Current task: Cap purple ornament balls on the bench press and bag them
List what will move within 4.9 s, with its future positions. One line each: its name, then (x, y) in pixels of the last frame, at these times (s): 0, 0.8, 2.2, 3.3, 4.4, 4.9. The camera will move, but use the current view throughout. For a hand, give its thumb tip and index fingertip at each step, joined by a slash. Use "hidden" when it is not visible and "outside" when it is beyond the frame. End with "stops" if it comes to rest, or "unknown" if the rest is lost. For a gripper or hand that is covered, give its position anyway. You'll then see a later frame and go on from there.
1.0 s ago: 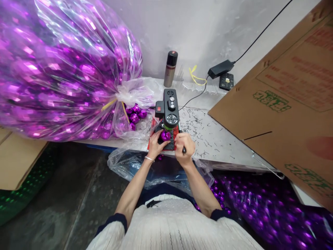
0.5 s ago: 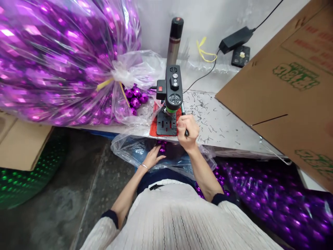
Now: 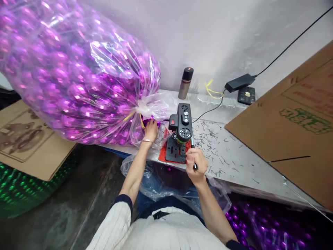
purple ornament ball: (152, 123) (166, 146) (177, 147) (177, 147) (172, 178) hidden
left hand: (155, 127)/(157, 122) (164, 144)/(165, 142) (181, 153)/(176, 142) (180, 153)/(175, 142) (173, 174)/(172, 159) (159, 126)/(154, 121)
right hand: (189, 154)/(186, 161) (191, 152)/(188, 158) (190, 155)/(186, 160) (188, 161)/(184, 162) (189, 155)/(186, 161) (189, 156)/(185, 161)

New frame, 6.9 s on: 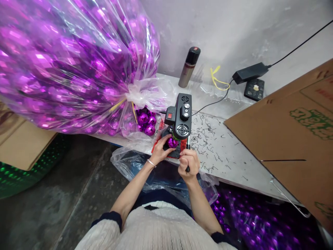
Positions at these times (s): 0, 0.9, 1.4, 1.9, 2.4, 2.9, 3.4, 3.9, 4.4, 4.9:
purple ornament ball: (172, 142) (172, 143) (171, 144) (166, 168) hidden hidden hidden hidden hidden hidden
purple ornament ball: (150, 130) (150, 130) (150, 130) (150, 130) (150, 129) (163, 143) (168, 143) (165, 140) (168, 141) (171, 142)
left hand: (175, 148)/(171, 136) (175, 148)/(171, 136) (173, 151)/(169, 138) (166, 158)/(162, 142) (156, 134)/(148, 123) (167, 148)/(160, 136) (172, 149)/(167, 137) (168, 146)/(164, 135) (170, 147)/(167, 134) (174, 149)/(172, 135)

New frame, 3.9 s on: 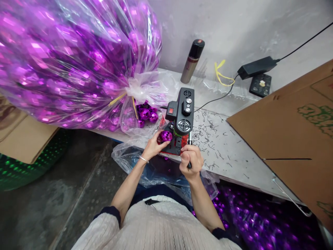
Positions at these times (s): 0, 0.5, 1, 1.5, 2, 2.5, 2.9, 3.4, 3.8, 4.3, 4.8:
purple ornament ball: (166, 136) (168, 138) (172, 138) (172, 139) (172, 139) (173, 138) (173, 150) hidden hidden hidden hidden
purple ornament ball: (153, 117) (153, 117) (153, 117) (153, 117) (153, 117) (153, 117) (153, 117) (144, 113) (146, 117) (166, 136) (173, 138)
left hand: (169, 142)/(165, 131) (170, 143)/(168, 131) (175, 145)/(172, 132) (176, 146)/(174, 132) (177, 146)/(174, 132) (177, 146)/(174, 132) (175, 158)/(175, 144) (149, 120)/(149, 111) (151, 122)/(145, 109) (170, 142)/(164, 129) (177, 143)/(173, 131)

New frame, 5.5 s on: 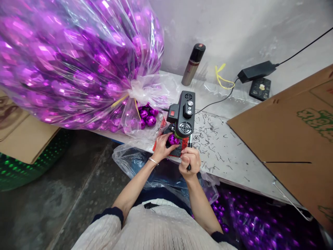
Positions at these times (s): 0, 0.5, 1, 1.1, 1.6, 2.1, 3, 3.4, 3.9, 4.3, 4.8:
purple ornament ball: (174, 140) (173, 140) (174, 140) (173, 139) (166, 169) hidden hidden hidden hidden hidden hidden
purple ornament ball: (151, 121) (151, 121) (151, 121) (151, 121) (151, 121) (152, 119) (168, 141) (173, 141) stops
left hand: (178, 145)/(172, 134) (178, 145)/(172, 134) (177, 144)/(172, 133) (177, 144)/(172, 133) (170, 175)/(170, 160) (152, 123)/(155, 113) (172, 144)/(166, 134) (176, 146)/(171, 134) stops

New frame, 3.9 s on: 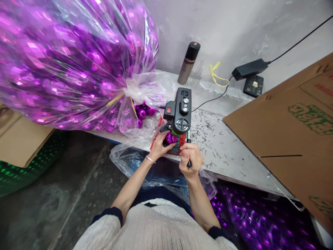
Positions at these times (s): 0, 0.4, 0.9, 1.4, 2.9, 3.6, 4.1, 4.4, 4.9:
purple ornament ball: hidden hidden hidden hidden hidden (156, 128) (165, 136) (171, 138) (171, 138)
left hand: (175, 143)/(170, 131) (174, 144)/(170, 132) (175, 144)/(171, 132) (175, 144)/(171, 132) (155, 128)/(156, 120) (159, 128)/(157, 122) (169, 139)/(163, 131) (173, 142)/(169, 132) (174, 144)/(170, 133)

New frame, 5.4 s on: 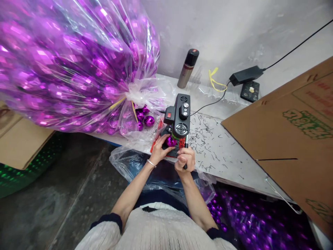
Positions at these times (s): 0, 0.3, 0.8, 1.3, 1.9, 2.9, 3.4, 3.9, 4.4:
purple ornament ball: (171, 142) (171, 143) (169, 150) (158, 178) hidden hidden hidden hidden hidden
purple ornament ball: (149, 122) (149, 122) (149, 122) (149, 122) (151, 122) (171, 143) stops
left hand: (173, 147)/(170, 135) (173, 146)/(169, 135) (172, 154)/(168, 140) (156, 134)/(156, 126) (156, 124)/(150, 116) (174, 148)/(170, 136) stops
right hand: (182, 158)/(177, 158) (181, 157)/(176, 158) (187, 149)/(182, 156) (185, 153)/(179, 159) (185, 152)/(180, 159) (186, 152)/(181, 157) (182, 158)/(177, 159) stops

